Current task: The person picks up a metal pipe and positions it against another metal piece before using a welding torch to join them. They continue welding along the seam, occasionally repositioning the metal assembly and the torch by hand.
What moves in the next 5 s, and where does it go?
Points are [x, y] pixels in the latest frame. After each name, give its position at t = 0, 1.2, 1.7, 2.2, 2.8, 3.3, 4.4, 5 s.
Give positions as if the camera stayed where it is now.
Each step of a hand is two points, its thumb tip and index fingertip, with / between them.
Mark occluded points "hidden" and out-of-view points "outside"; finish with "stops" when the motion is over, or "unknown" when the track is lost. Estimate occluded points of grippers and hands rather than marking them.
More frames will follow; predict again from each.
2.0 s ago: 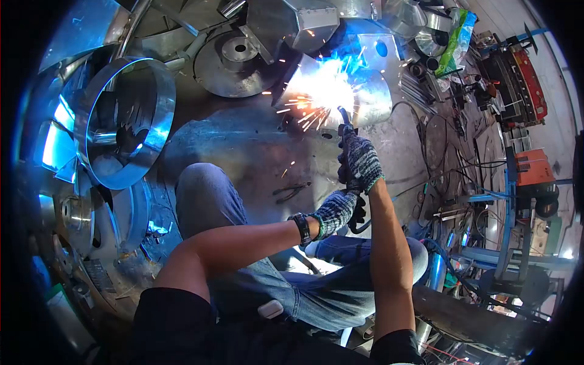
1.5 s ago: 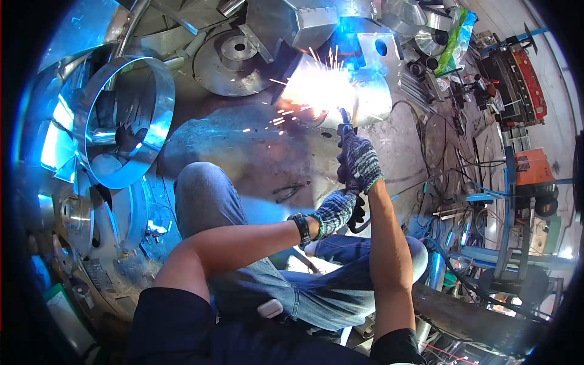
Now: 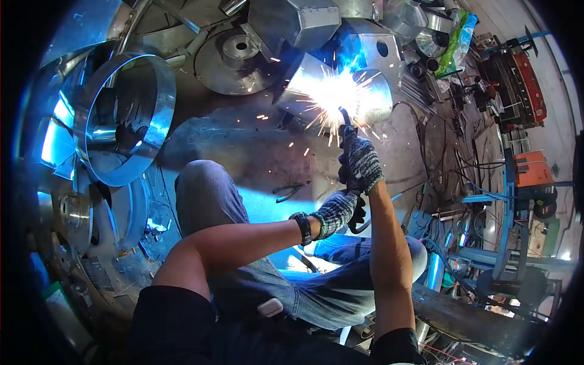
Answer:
right hand: [339, 140]/[341, 139] [348, 129]/[341, 146] [344, 131]/[340, 143] [338, 142]/[339, 141] [341, 140]/[339, 140] [340, 143]/[341, 137] [342, 137]/[341, 145] [344, 135]/[340, 149]

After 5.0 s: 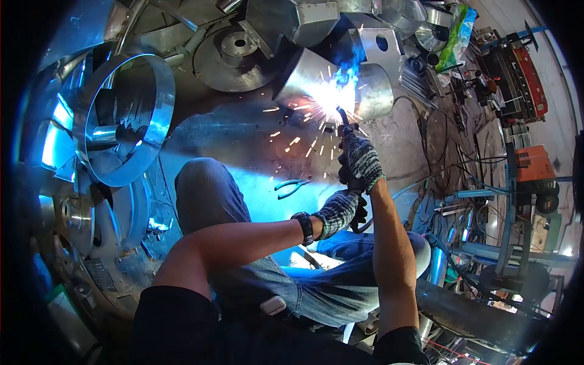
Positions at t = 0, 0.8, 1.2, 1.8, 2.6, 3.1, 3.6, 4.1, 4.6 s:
right hand: [344, 135]/[340, 148] [340, 138]/[340, 143] [342, 136]/[339, 143] [341, 137]/[340, 149] [342, 138]/[340, 152] [341, 144]/[340, 152] [338, 159]/[339, 146] [340, 144]/[338, 152] [344, 140]/[339, 158]

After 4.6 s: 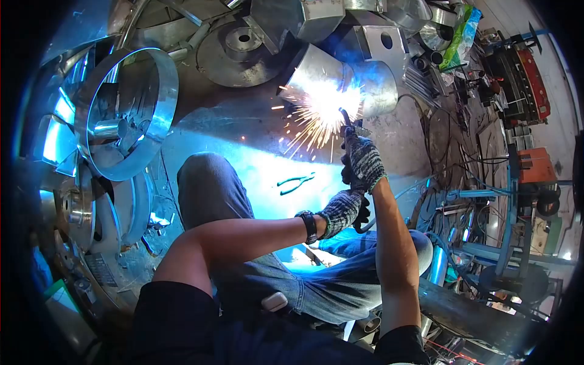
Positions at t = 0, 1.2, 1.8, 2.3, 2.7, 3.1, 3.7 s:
black welding torch: [350, 138] [349, 142] [395, 119] [463, 148] [463, 148] [457, 137] [452, 136]
steel elbow pipe: [339, 86] [339, 86] [339, 86] [340, 90] [337, 89] [349, 98] [340, 100]
left hand: [362, 190]/[368, 205] [362, 198]/[366, 207] [379, 190]/[385, 194] [292, 67]/[280, 68] [296, 65]/[297, 70] [319, 54]/[312, 65] [307, 57]/[301, 58]
right hand: [349, 130]/[344, 149] [341, 139]/[344, 143] [385, 121]/[386, 132] [457, 142]/[452, 148] [460, 139]/[454, 143] [452, 132]/[446, 140] [448, 133]/[445, 140]

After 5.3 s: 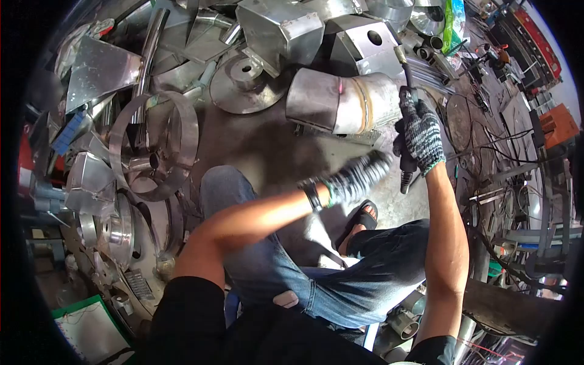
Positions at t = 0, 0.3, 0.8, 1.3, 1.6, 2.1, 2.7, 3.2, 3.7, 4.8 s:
black welding torch: [408, 105] [372, 115] [349, 120] [348, 122] [349, 122] [349, 118] [349, 123] [349, 120] [346, 124] [347, 126]
left hand: [364, 149]/[372, 142] [376, 188]/[383, 202] [363, 179]/[373, 192] [362, 173]/[373, 186] [361, 171]/[373, 190] [364, 171]/[371, 193] [365, 174]/[374, 192] [367, 175]/[374, 195] [366, 175]/[375, 194] [366, 182]/[372, 200]
right hand: [404, 94]/[402, 113] [365, 109]/[363, 119] [343, 112]/[345, 133] [340, 117]/[348, 134] [340, 122]/[352, 134] [343, 109]/[349, 130] [342, 120]/[349, 134] [342, 110]/[345, 131] [337, 115]/[344, 137] [339, 121]/[346, 136]

